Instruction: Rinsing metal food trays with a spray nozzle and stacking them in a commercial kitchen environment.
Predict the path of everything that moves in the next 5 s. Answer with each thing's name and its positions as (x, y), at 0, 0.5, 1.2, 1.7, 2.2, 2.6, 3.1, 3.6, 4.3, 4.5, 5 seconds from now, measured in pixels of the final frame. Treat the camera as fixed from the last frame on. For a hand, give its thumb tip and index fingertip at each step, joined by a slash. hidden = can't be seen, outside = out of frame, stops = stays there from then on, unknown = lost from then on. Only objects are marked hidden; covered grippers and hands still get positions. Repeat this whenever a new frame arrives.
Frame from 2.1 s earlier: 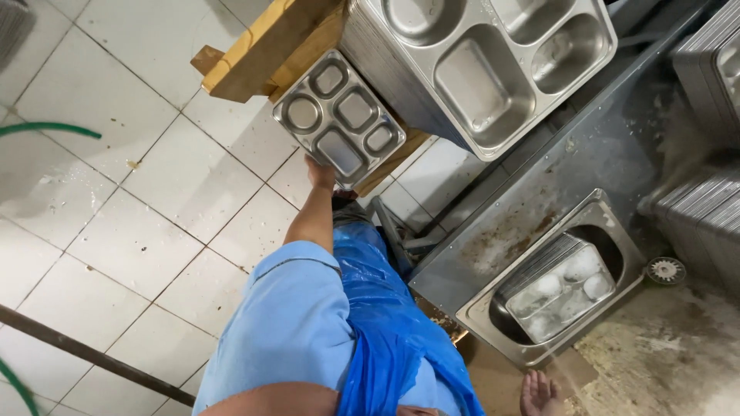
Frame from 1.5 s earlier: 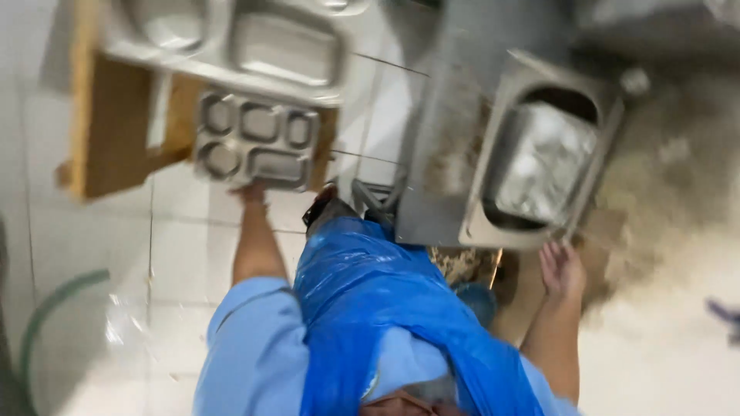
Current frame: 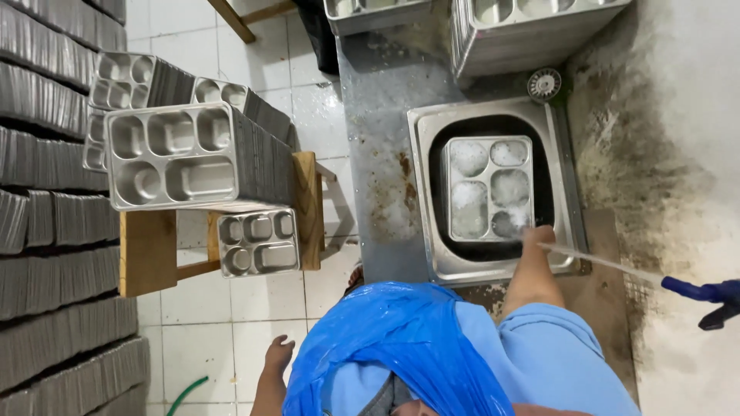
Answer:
steel five-compartment food tray: (489, 188) (491, 188) (511, 210) (508, 237) (517, 230) (509, 213) (508, 212) (523, 232) (560, 277) (573, 274) (574, 256)
left hand: (295, 339)/(287, 334) (296, 325)/(290, 320) (301, 307)/(294, 300) (348, 256)/(348, 236) (495, 265)/(512, 265) (463, 193)/(467, 187) (445, 200)/(449, 206) (471, 217)/(472, 219) (519, 238)/(522, 240) (531, 235)/(534, 238) (551, 219)/(548, 222)
right hand: (526, 231)/(536, 236) (529, 225)/(531, 233) (543, 250)/(559, 227) (539, 289)/(551, 266) (560, 274)/(552, 264) (601, 254)/(596, 244) (602, 251)/(598, 240) (612, 255)/(605, 245) (590, 257)/(582, 246) (583, 261)/(572, 251) (585, 260)/(576, 250)

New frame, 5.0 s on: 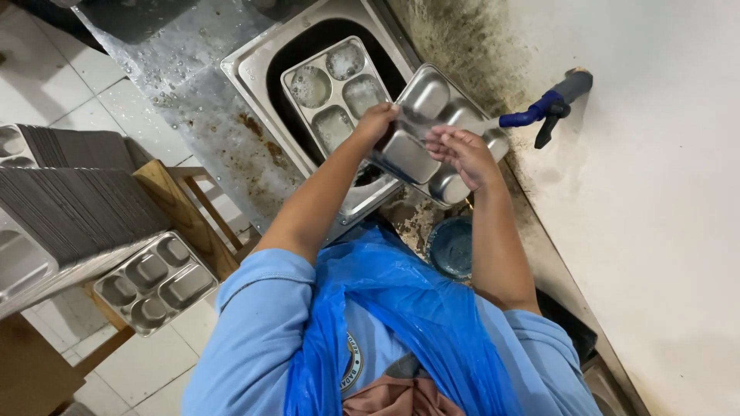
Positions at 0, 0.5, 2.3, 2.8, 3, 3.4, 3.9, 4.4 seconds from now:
steel five-compartment food tray: (439, 135) (413, 125) (134, 326) (145, 324) (141, 325) (163, 292) stops
left hand: (404, 110)/(405, 114) (381, 116)/(380, 110) (186, 310)/(167, 303) (195, 334)/(188, 350) (184, 337)/(183, 361) (196, 311)/(189, 329) (238, 330)/(235, 335) (240, 344)/(233, 346)
right hand: (444, 136)/(434, 130) (453, 127)/(447, 118) (477, 151)/(478, 147) unknown

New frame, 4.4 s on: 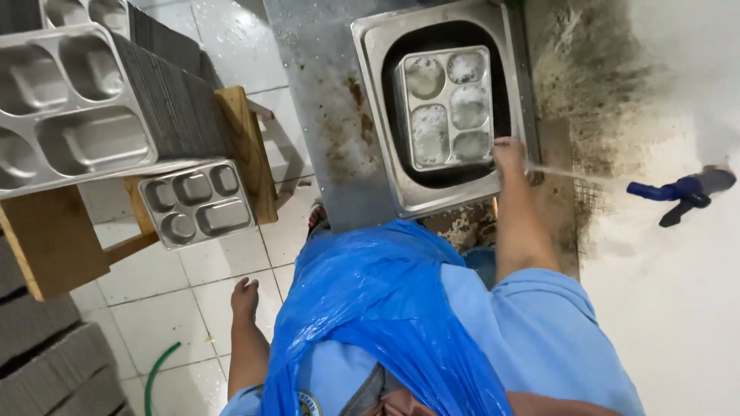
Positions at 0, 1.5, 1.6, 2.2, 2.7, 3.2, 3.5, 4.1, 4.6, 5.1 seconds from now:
steel five-compartment food tray: (447, 109) (457, 105) (457, 104) (454, 103) (456, 101) (456, 101) (458, 102) (458, 102) (461, 106) (467, 114)
left hand: (256, 279)/(246, 278) (287, 285)/(277, 282) (286, 286)/(276, 283) (292, 281)/(281, 277) (289, 299)/(278, 296) (284, 292)/(274, 288) (287, 290)/(276, 286) (291, 292)/(280, 288) (286, 277)/(275, 272) (279, 272)/(266, 267)
right hand: (495, 144)/(499, 138) (491, 139)/(493, 154) (491, 139)/(493, 153) (480, 121)/(482, 121) (495, 139)/(503, 139) (491, 134)/(503, 143) (493, 136)/(504, 140) (493, 134)/(502, 142) (503, 139)/(499, 135) (510, 150)/(513, 130)

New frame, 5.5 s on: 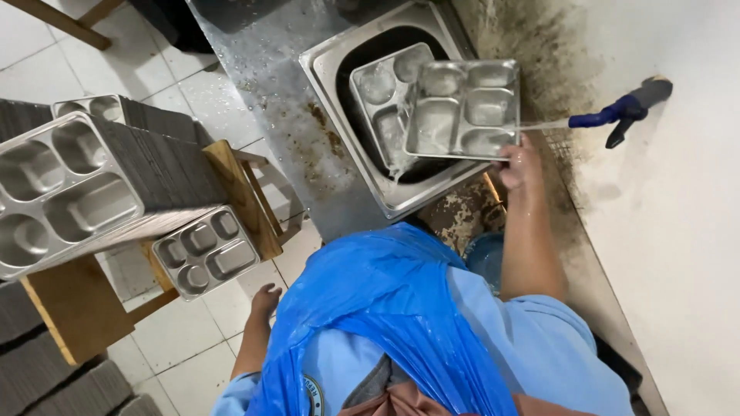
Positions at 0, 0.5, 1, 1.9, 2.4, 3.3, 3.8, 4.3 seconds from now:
steel five-compartment food tray: (462, 110) (453, 94) (440, 128) (456, 125) (458, 126) (468, 117) (446, 128) (457, 155)
left hand: (284, 285)/(275, 282) (274, 278)/(266, 272) (281, 266)/(273, 260) (413, 116)/(413, 111) (400, 127)/(401, 126) (415, 119)/(412, 115) (390, 126)/(395, 126) (414, 135)/(417, 137)
right hand: (496, 152)/(504, 131) (477, 146)/(489, 130) (480, 170)/(487, 152) (522, 120)/(515, 114) (520, 130)/(516, 117) (509, 128)/(500, 121) (534, 116)/(528, 108) (513, 109)/(505, 97)

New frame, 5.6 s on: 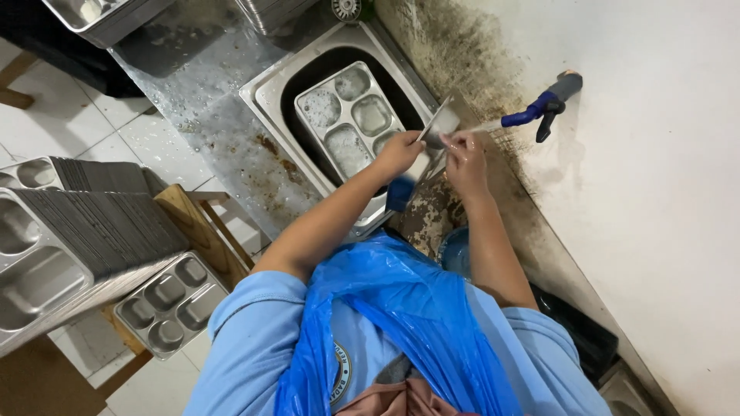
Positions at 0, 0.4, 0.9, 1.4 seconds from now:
steel five-compartment food tray: (423, 150) (426, 145) (388, 138) (219, 251)
left hand: (424, 144)/(429, 135) (408, 144)/(409, 134) (334, 155)/(335, 143) (267, 297)/(274, 268)
right hand: (452, 147)/(439, 134) (467, 137)/(464, 124) (471, 130)/(471, 120) (435, 124)/(433, 114)

